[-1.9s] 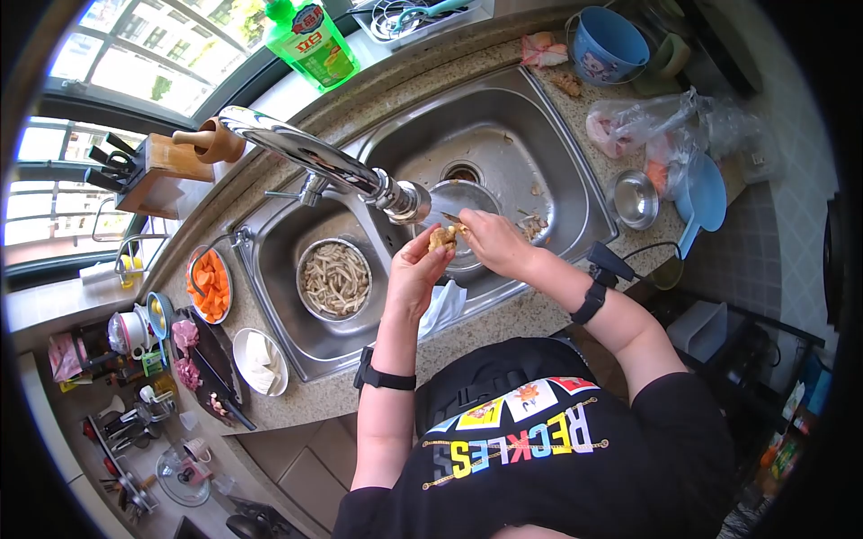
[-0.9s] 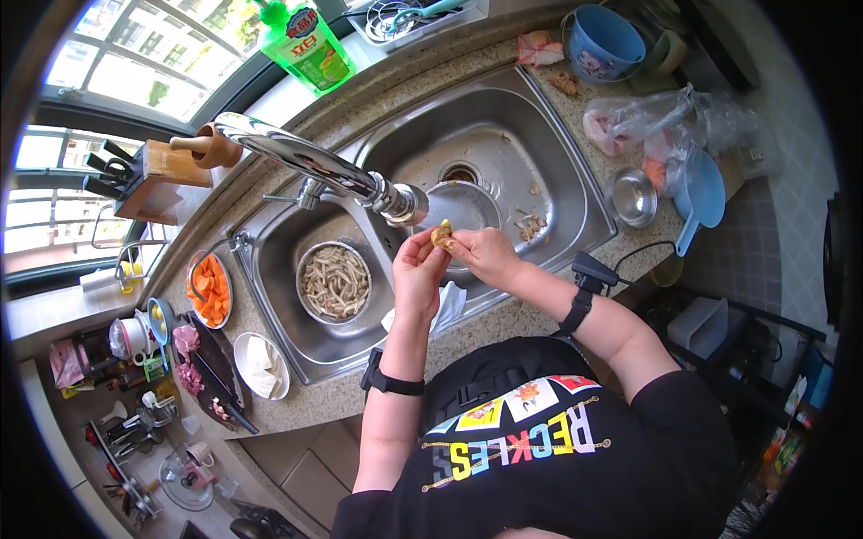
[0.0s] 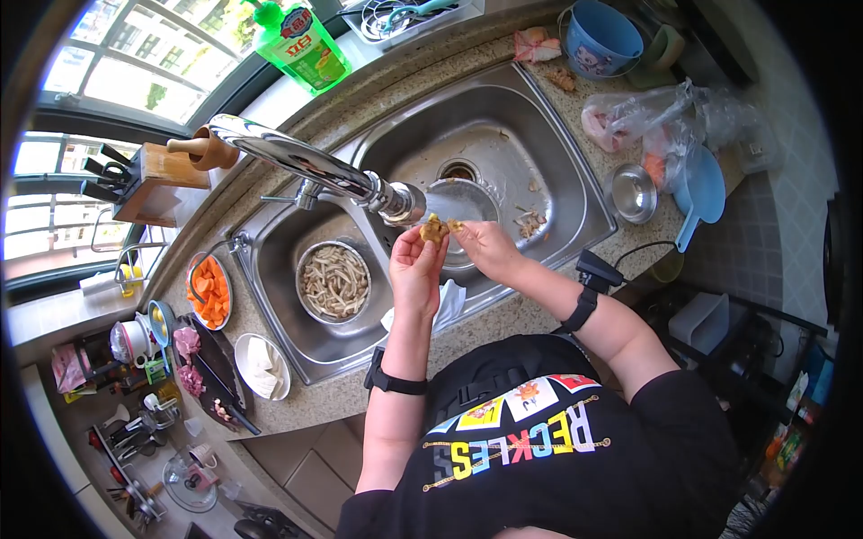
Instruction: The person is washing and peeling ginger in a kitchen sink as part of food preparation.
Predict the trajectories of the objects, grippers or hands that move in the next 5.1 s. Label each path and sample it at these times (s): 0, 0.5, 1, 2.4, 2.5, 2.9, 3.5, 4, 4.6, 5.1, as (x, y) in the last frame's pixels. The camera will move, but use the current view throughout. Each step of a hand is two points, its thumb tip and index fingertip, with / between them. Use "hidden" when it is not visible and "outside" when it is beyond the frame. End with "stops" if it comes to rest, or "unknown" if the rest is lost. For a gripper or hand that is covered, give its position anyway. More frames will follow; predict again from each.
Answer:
small paring knife: (453, 225) (447, 231) (430, 232) (466, 252) (468, 253) (465, 243) (460, 227) (455, 215) (443, 224) hidden
left hand: (430, 237)/(425, 223) (437, 245)/(429, 232) (438, 248)/(432, 239) (438, 250)/(429, 238) (438, 249)/(431, 237) (438, 247)/(432, 237) (439, 248)/(430, 229) (419, 215)/(435, 206) stops
right hand: (450, 227)/(454, 236) (454, 241)/(465, 237) (442, 236)/(454, 259) (449, 244)/(467, 258) (449, 242)/(472, 256) (439, 238)/(465, 260) (445, 251)/(454, 260) (455, 221)/(469, 223) (462, 238)/(459, 235) (466, 232)/(464, 231)

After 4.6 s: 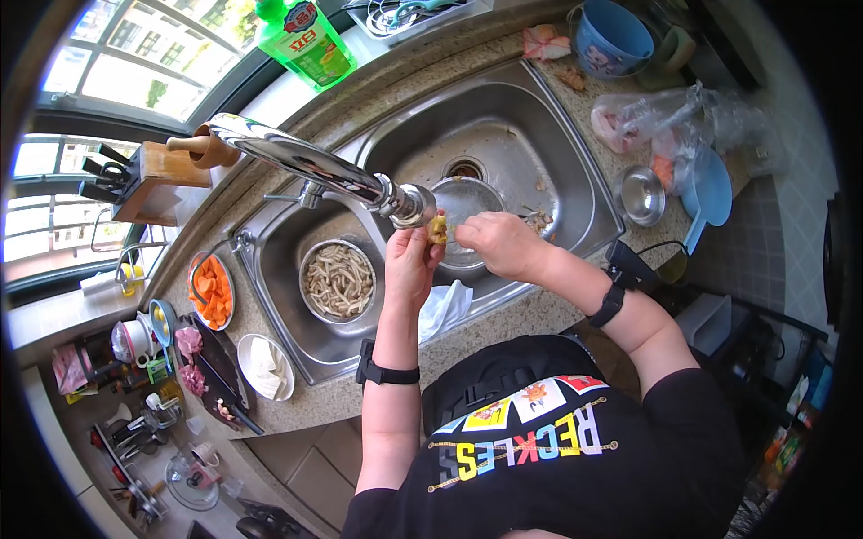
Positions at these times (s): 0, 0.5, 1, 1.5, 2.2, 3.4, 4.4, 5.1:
piece of ginger: (438, 229) (440, 229) (443, 230) (439, 236) (437, 238) (448, 249) (441, 251) (440, 222)
small paring knife: (453, 226) hidden hidden hidden hidden (463, 254) hidden (450, 204)
left hand: (423, 220)/(437, 210) (424, 220)/(439, 210) (426, 220)/(441, 212) (423, 226)/(439, 218) (424, 232)/(435, 222) (434, 237)/(450, 230) (426, 242)/(435, 236) (428, 219)/(435, 219)
right hand: (472, 240)/(470, 238) (477, 235)/(474, 234) (471, 240)/(470, 237) (475, 240)/(474, 238) (461, 244)/(460, 236) (474, 266)/(489, 269) (473, 235)/(471, 232) (438, 226)/(442, 225)

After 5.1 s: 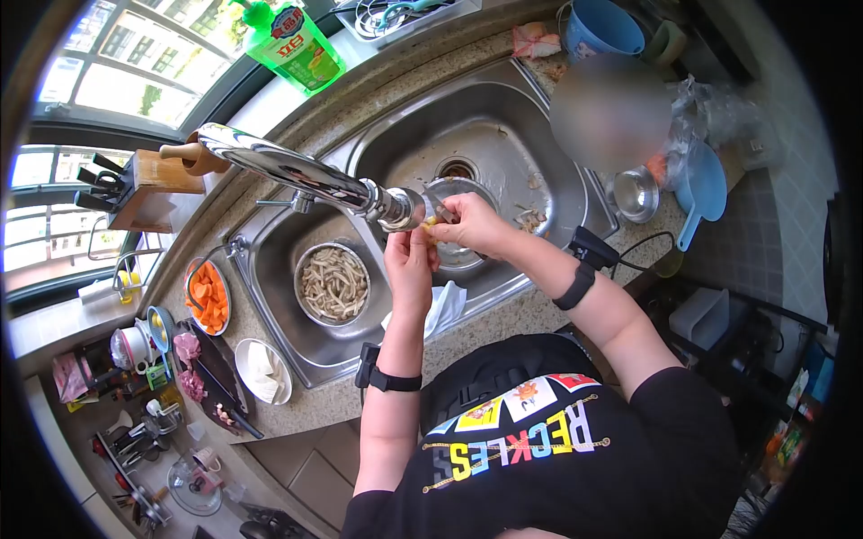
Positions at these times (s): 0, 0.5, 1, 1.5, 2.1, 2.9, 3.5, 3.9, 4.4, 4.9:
piece of ginger: (430, 224) (426, 236) (425, 239) (430, 248) (435, 240) (440, 224) (435, 223) (429, 228) (432, 242) (435, 241)
small paring knife: (440, 206) (444, 210) (447, 209) (442, 214) (444, 213) (453, 213) (478, 235) (473, 239) stops
left hand: (418, 221)/(425, 221) (413, 224)/(423, 227) (409, 222)/(426, 221) (425, 233)/(437, 233) (433, 230)/(441, 227) (428, 220)/(447, 232) (420, 212)/(437, 229) (414, 220)/(423, 234) stops
right hand: (428, 228)/(432, 227) (433, 227)/(439, 227) (434, 225)/(438, 221) (442, 237)/(435, 231) (442, 233)/(438, 227) (440, 229)/(442, 222) (436, 207)/(443, 211) (431, 214)/(434, 218) (430, 227)/(436, 227) (431, 225)/(434, 222)

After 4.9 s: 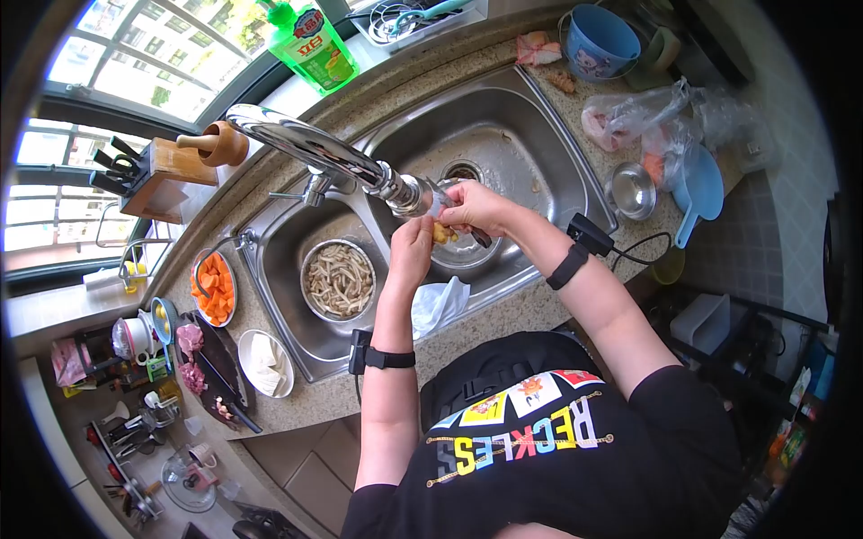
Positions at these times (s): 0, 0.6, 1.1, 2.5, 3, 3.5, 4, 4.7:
piece of ginger: (441, 232) (437, 213) (433, 214) (445, 192) hidden hidden hidden hidden
small paring knife: (475, 232) (464, 230) (458, 230) (463, 206) (450, 217) (446, 233) (446, 239) (445, 241)
left hand: (427, 212)/(436, 225) (423, 210)/(431, 216) (421, 209)/(425, 218) (424, 212)/(428, 209) (288, 200)/(295, 200) (280, 190)/(289, 193) stops
right hand: (438, 216)/(440, 214) (433, 216)/(437, 211) (435, 220)/(433, 211) (436, 199)/(439, 191) (421, 198)/(428, 194) (419, 200)/(423, 189) (423, 201)/(427, 197) (422, 204)/(428, 197)

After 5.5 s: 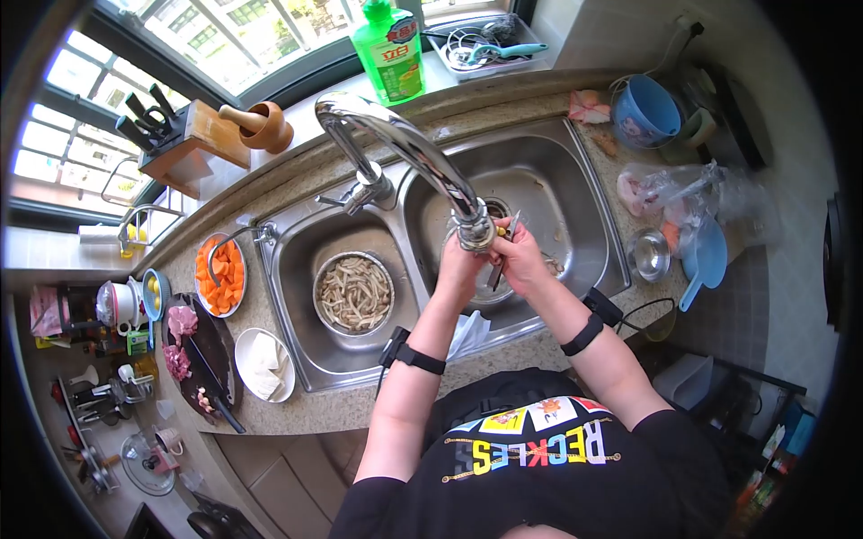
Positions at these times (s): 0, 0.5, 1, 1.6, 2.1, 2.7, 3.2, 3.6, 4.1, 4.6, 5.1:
piece of ginger: (500, 233) (492, 246) (490, 251) (487, 255) (488, 261) (484, 255) (489, 250) (486, 255) (484, 255) stops
small paring knife: (504, 252) (525, 234) (518, 242) (500, 252) hidden hidden (497, 242) (497, 252) (493, 254) (508, 228) (497, 233)
left hand: (481, 219)/(489, 212) (494, 234)/(490, 218) (486, 245)/(495, 240) (481, 250)/(487, 247) (482, 255)/(488, 253) (478, 247)/(482, 244) (479, 244)/(485, 246) (477, 245)/(479, 247) (476, 245)/(473, 247) (469, 249)/(476, 249) (479, 248)/(493, 249)
right hand: (486, 232)/(491, 222) (517, 238)/(516, 230) (525, 248)/(520, 244) (517, 261)/(513, 258) (509, 264)/(508, 262) (520, 250)/(518, 246) (514, 248)/(509, 247) (501, 255)/(505, 256) (507, 261)/(509, 256) (515, 236)/(517, 234) (490, 244)/(489, 245)

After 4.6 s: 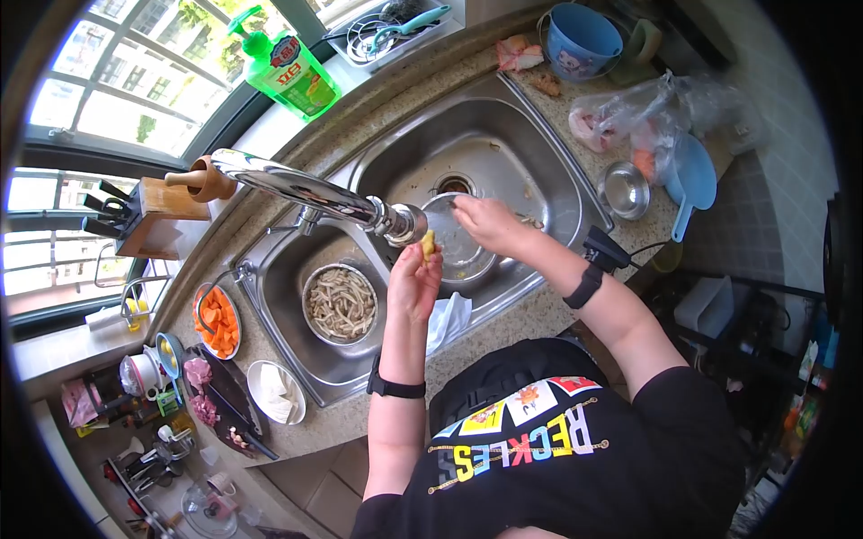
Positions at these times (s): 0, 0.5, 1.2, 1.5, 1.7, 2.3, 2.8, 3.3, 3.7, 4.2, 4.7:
piece of ginger: (427, 243) (425, 239) (428, 240) (428, 238) (434, 240) (437, 237) (434, 220) (421, 242) stops
small paring knife: (453, 205) (439, 215) hidden hidden hidden (445, 210) (465, 202) (446, 227) (431, 231) (435, 234) (434, 247)
left hand: (415, 239)/(423, 237) (421, 236)/(438, 233) (428, 237)/(442, 243) (428, 234)/(441, 243) (428, 235)/(442, 244) (429, 234)/(445, 239) (426, 215)/(437, 207) (411, 229)/(407, 218) (409, 244)/(403, 241) (415, 249)/(415, 240) (423, 248)/(417, 245)
right hand: (461, 212)/(465, 209) (433, 228)/(434, 229) (454, 246)/(450, 239) (456, 238)/(454, 235) (470, 225)/(469, 223) (436, 221)/(447, 225) (455, 212)/(457, 212) (447, 228)/(441, 227) (437, 230)/(439, 229) (448, 239)/(452, 233) (450, 251)/(448, 240)

